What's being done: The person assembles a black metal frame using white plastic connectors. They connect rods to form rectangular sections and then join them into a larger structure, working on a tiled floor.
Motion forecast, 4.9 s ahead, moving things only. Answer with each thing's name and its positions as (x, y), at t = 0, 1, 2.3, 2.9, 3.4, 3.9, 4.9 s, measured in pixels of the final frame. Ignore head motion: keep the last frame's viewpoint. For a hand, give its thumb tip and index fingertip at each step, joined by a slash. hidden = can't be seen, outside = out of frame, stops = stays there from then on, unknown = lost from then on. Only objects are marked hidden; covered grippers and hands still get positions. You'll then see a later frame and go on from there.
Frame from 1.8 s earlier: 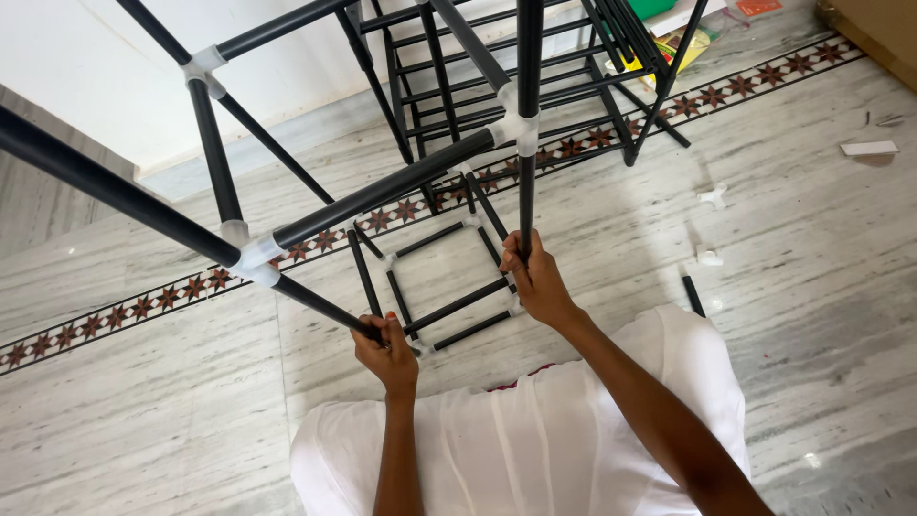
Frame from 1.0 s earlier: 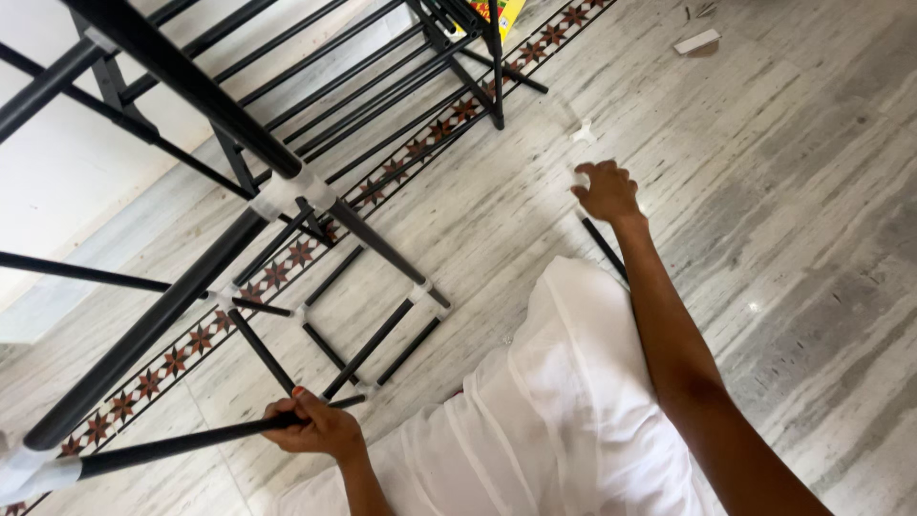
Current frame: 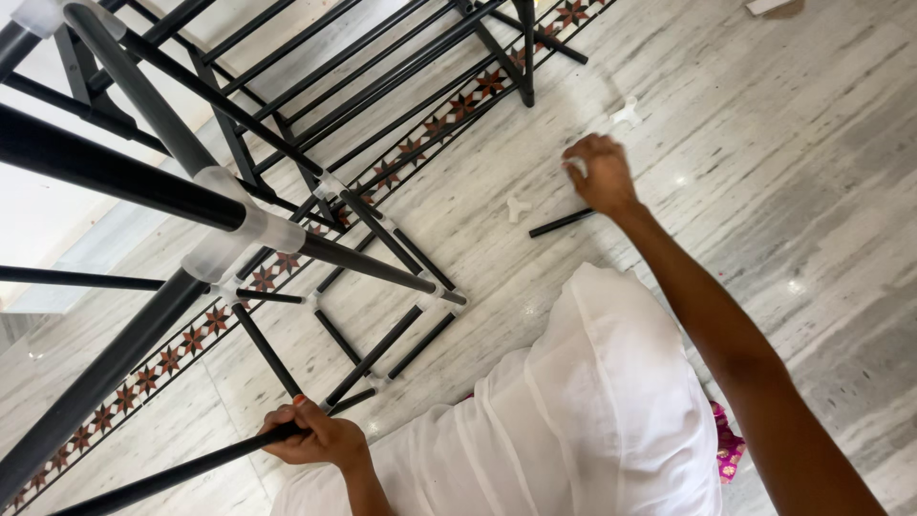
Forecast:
black rod frame with white connectors: (236, 265) outside outside outside outside outside (84, 475)
short black rod: (565, 222) (532, 316) (495, 315) stops
white plastic connector: (626, 112) (549, 313) (526, 254) (447, 265) (385, 274) hidden hidden
left hand: (297, 399)/(290, 413) (324, 396)/(320, 412) (310, 416)/(314, 448) (313, 399)/(315, 428) (311, 403)/(314, 434) (309, 407)/(311, 429) (309, 400)/(292, 394)
right hand: (568, 168)/(567, 158) (524, 297)/(514, 273) (527, 232)/(516, 220) (431, 244)/(425, 211) (404, 258)/(399, 240) (469, 273)/(457, 264) (488, 242)/(485, 230)

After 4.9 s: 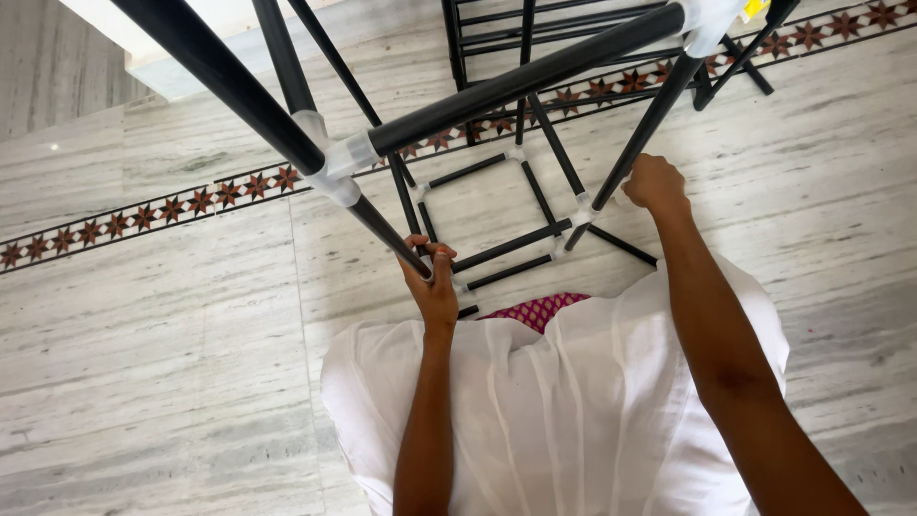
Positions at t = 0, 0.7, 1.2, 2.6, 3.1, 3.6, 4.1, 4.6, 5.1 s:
short black rod: (623, 245) (623, 245) (626, 252) (541, 336) (582, 338) (590, 323) (587, 318) (548, 338) (557, 359)
black rod: (467, 311) (467, 311) (513, 316) (525, 350) (509, 317) (523, 350) (518, 352) (506, 356) (501, 359)
black rod: (222, 79) (107, 10) stops
left hand: (441, 248)/(427, 237) (478, 298)/(428, 254) (515, 326)/(507, 311) (553, 294)/(563, 303) (519, 282)/(539, 287) (541, 335)/(547, 336) (532, 336)/(535, 336) (529, 346)/(534, 343) (521, 347)/(524, 337)
right hand: (628, 189)/(628, 177) (661, 206)/(667, 191) (623, 255)/(632, 241) (555, 266)/(568, 286) (594, 273)/(588, 277) (608, 265)/(604, 263) (611, 254)/(614, 256) (595, 261)/(603, 261) (608, 272)/(609, 265)

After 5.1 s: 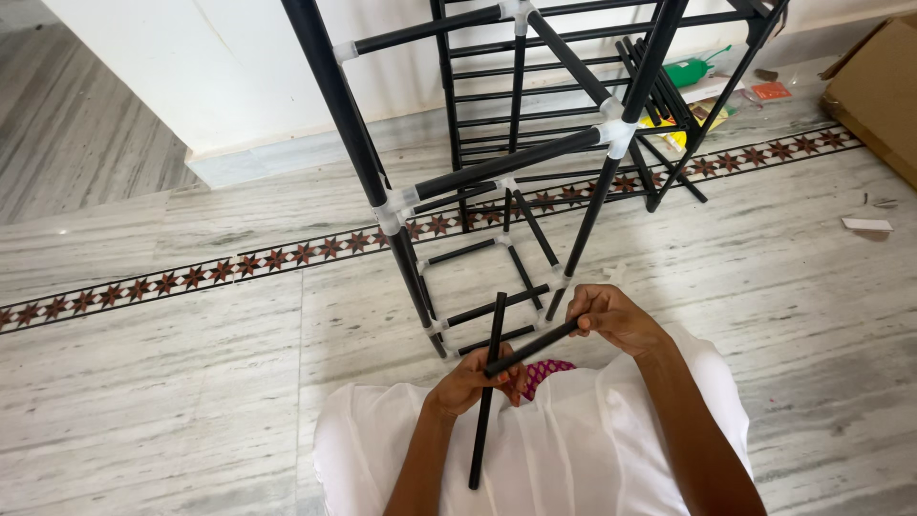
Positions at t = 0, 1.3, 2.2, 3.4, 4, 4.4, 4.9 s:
black rod frame with white connectors: (494, 172) (494, 172) (494, 172) (494, 172) (414, 208) (404, 213) (417, 203)
short black rod: (533, 347) (521, 327) (753, 275) (568, 112) hidden hidden hidden
black rod: (487, 390) (493, 384) (479, 373) (468, 384) (490, 394) (460, 369) (351, 282)
black rod: (337, 100) (337, 100) (337, 100) (337, 100) (341, 99) (402, 74) (411, 86)
left hand: (505, 375)/(507, 371) (513, 364)/(510, 361) (476, 319)/(492, 339) (468, 325)/(484, 351) (517, 351)/(511, 356) (489, 363)/(481, 356) (403, 270)/(349, 236)
right hand: (574, 317)/(575, 314) (567, 299)/(578, 298) (738, 256)/(729, 249) (639, 113)/(641, 112) (323, 172)/(332, 105) (359, 106)/(375, 85) (377, 116)/(386, 95)

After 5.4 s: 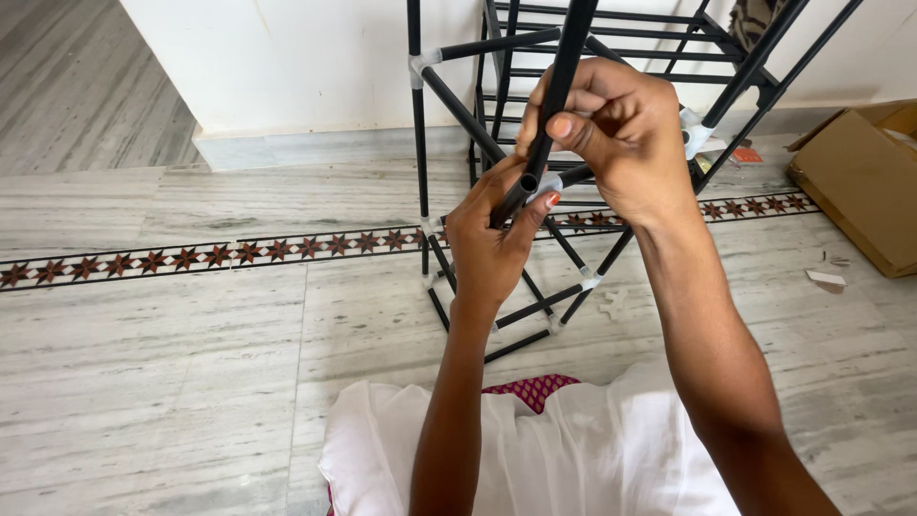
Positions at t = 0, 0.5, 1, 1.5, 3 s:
black rod frame with white connectors: (552, 186) (549, 190) (546, 191) (546, 191) (534, 202)
black rod: (509, 204) (515, 226) (425, 291) (436, 361) hidden
black rod: (562, 79) (657, 46) (598, 205) (474, 325) (572, 124)
left hand: (555, 194)/(536, 167) (552, 206)/(539, 175) (398, 297)/(422, 226) (435, 382)/(441, 317) (494, 308)/(500, 295)
right hand: (545, 121)/(542, 105) outside/(722, 13) (619, 220)/(588, 212) (475, 387)/(464, 331) (619, 16)/(596, 81)

